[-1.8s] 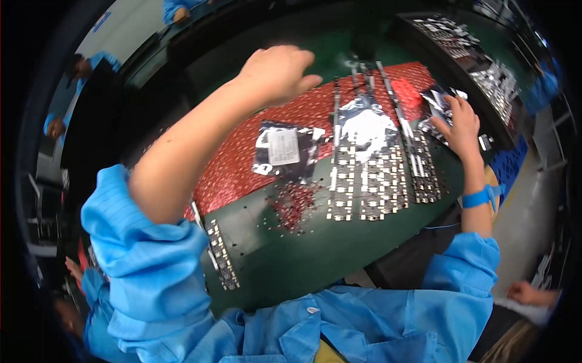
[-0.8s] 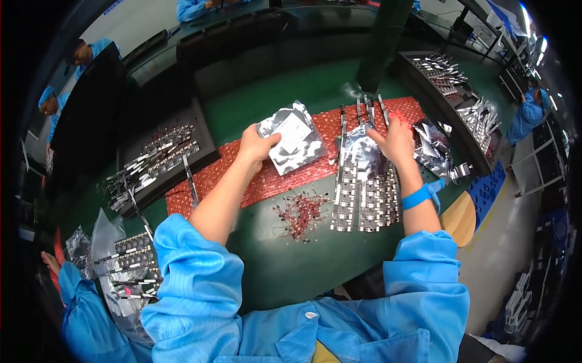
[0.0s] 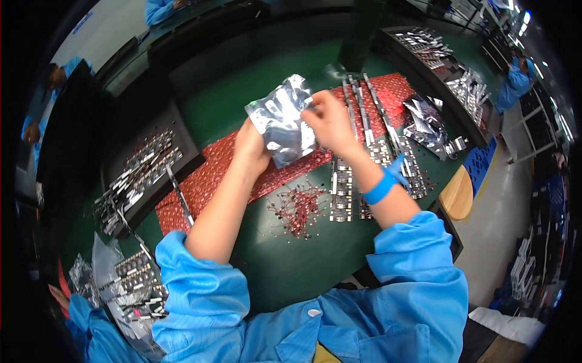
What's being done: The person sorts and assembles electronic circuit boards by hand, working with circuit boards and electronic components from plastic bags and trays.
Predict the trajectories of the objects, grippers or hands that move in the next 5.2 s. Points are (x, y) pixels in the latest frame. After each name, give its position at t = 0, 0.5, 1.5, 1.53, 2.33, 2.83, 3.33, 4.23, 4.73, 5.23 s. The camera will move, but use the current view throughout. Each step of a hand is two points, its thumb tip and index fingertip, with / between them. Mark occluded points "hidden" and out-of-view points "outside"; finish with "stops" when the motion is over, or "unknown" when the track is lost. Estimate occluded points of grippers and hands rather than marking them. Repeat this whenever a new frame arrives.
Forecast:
plain silver antistatic bag: (283, 120) (282, 133) stops
large bunch of circuit boards with ribbon cables: (359, 186) (359, 186) (359, 186) (359, 186) (378, 179) (377, 176) (372, 176) (357, 162) (331, 68) (95, 92)
small stack of circuit boards with ribbon cables: (410, 168) (410, 168) (410, 168) (410, 168) (410, 168) (410, 168) (401, 165) (398, 153) (391, 161) (378, 176)
left hand: (261, 107)/(269, 106) (271, 124)/(246, 105) (349, 188)/(321, 163) (348, 188)/(320, 164) (364, 159)/(355, 155) (376, 185)/(364, 180) (374, 171)/(370, 171) (356, 162)/(352, 155) (349, 68)/(332, 56) (113, 76)/(109, 76)
right hand: (306, 110)/(314, 99) (395, 135)/(408, 133) (378, 179)/(399, 170) (375, 184)/(398, 174) (400, 184)/(403, 184) (384, 185)/(385, 187) (392, 172)/(393, 170) (394, 163)/(403, 140) (384, 155)/(357, 134) (152, 62)/(154, 57)

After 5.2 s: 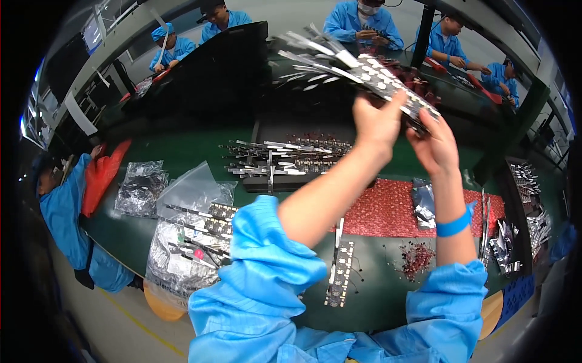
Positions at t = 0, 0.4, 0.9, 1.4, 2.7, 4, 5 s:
large bunch of circuit boards with ribbon cables: (397, 93) (312, 104) (312, 130) hidden (316, 130) stops
small stack of circuit boards with ribbon cables: (484, 250) (484, 250) (484, 250) hidden (501, 256) hidden (309, 153)
left hand: (400, 92)/(388, 85) (294, 102)/(284, 98) (285, 121)/(276, 126) (305, 139)/(298, 133) (310, 165)/(313, 156) (306, 144)/(316, 125) (297, 162)/(298, 140)
right hand: (424, 110)/(419, 104) (334, 105)/(336, 104) (332, 130)/(345, 131) (454, 148)/(460, 147) (511, 263)/(500, 264) (320, 150)/(317, 126) (326, 166)/(322, 147)

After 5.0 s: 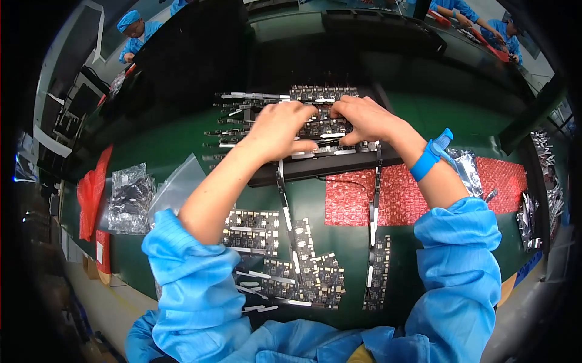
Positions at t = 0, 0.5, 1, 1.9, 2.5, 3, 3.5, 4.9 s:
small stack of circuit boards with ribbon cables: (324, 125) (319, 121) (345, 120) hidden hidden hidden hidden hidden
left hand: (310, 140)/(308, 111) (289, 184)/(266, 169) (298, 178)/(271, 155) (395, 319)/(393, 312) (409, 278)/(421, 246) (423, 276)/(430, 256) (392, 308)/(399, 294) (443, 241)/(454, 220)
right hand: (347, 140)/(338, 116) (340, 139)/(337, 114) (373, 130)/(372, 101) (403, 354)/(408, 339) (427, 285)/(441, 244) (442, 205)/(448, 202) (449, 235)/(451, 228) (484, 198)/(486, 188)

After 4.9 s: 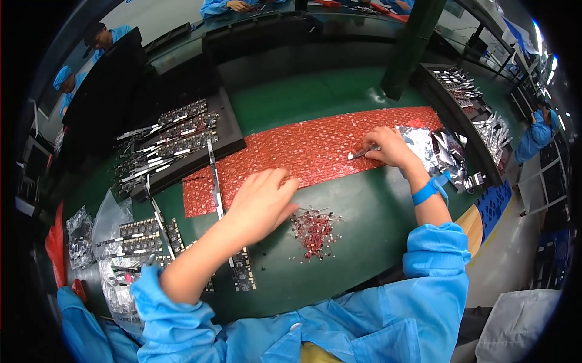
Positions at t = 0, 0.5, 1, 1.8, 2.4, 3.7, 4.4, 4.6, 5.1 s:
black circuit board panel with ribbon cables: (241, 263) (241, 263) (241, 263) (245, 252) (232, 259) (217, 234) (201, 240) (195, 237) (193, 234)
small component with red wire: hidden hidden hidden hidden hidden (264, 215) (216, 261) stops
left hand: (293, 208)/(296, 182) (197, 271)/(187, 260) (232, 304)/(226, 302) (243, 261)/(219, 246) (239, 280)/(246, 263) (230, 255)/(231, 232) (218, 265)/(215, 248) (217, 262)/(215, 248) (200, 254)/(207, 240)
right hand: (370, 151)/(368, 140) (416, 148)/(426, 141) (295, 229)/(296, 220) (250, 226)/(251, 207) (227, 229)/(229, 214) (269, 214)/(266, 207) (226, 264)/(221, 253) (229, 262)/(226, 258) (230, 260)/(225, 256)

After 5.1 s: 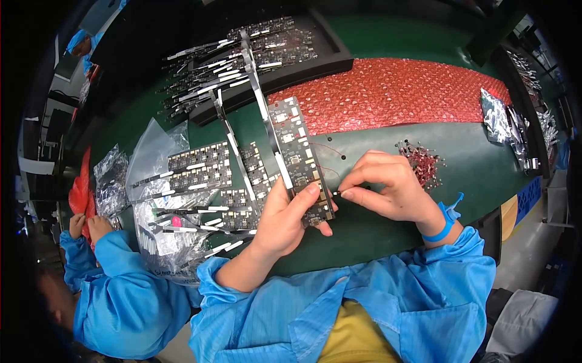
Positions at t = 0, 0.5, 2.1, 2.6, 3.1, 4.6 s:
black circuit board panel with ribbon cables: (299, 161) (300, 162) (310, 166) (306, 165) (304, 166) (296, 166)
left hand: (313, 186)/(317, 169) (324, 196)/(322, 181) (321, 200)/(327, 187) (321, 202)/(327, 190) (323, 201)/(322, 185) (321, 199)/(324, 196)
right hand: (350, 195)/(347, 189) (346, 200)/(344, 192) (344, 201)/(346, 193) (344, 199)/(346, 193) (341, 200)/(343, 195) (339, 200)/(338, 196)

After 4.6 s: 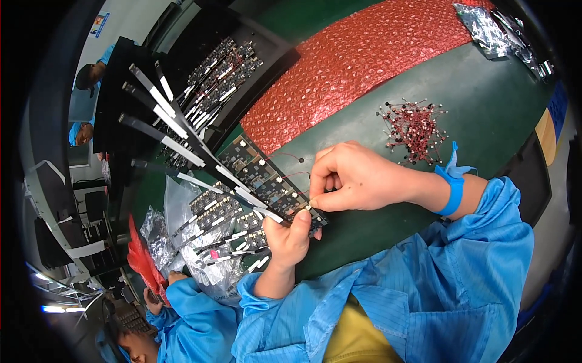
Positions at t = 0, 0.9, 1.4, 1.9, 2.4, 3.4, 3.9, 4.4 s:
black circuit board panel with ribbon cables: (269, 184) (273, 175) (257, 172) (263, 167) (253, 170) (262, 177) (264, 176) (258, 176)
small component with red wire: (310, 206) (316, 181) (309, 180) (308, 181) (311, 177) hidden hidden hidden
small component with red wire: hidden hidden hidden (372, 110) (318, 151) (305, 212) stops
left hand: (303, 207)/(309, 201) (296, 192)/(309, 185) (291, 193)/(284, 181) (304, 191)/(305, 186) (302, 192)/(291, 182) (295, 216)/(300, 194) (299, 219)/(294, 189) (301, 215)/(297, 193)
right hand: (321, 203)/(321, 197) (336, 170)/(338, 155) (400, 150)/(394, 137) (377, 109)/(377, 105) (332, 151)/(327, 143) (321, 207)/(317, 202) stops

